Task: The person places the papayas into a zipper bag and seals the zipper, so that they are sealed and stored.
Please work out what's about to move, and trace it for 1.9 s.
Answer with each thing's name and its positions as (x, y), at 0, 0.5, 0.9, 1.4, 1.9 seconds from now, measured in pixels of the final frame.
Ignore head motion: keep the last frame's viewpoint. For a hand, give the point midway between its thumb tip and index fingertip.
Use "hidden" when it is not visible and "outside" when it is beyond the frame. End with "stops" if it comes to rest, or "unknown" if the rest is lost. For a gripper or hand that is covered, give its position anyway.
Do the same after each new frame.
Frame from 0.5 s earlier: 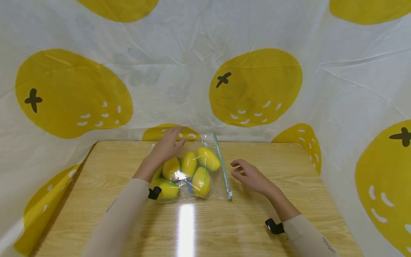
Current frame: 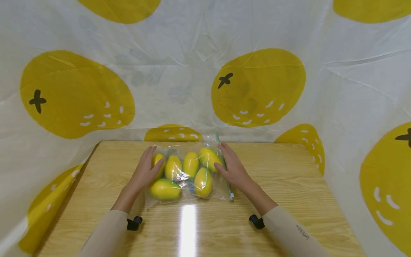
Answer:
clear zipper bag of papayas: (190, 173) (189, 175) (199, 175) (215, 175) hidden
left hand: (163, 152) (161, 163) (173, 161) (191, 158) unknown
right hand: (221, 155) (209, 162) (220, 164) (239, 164) unknown

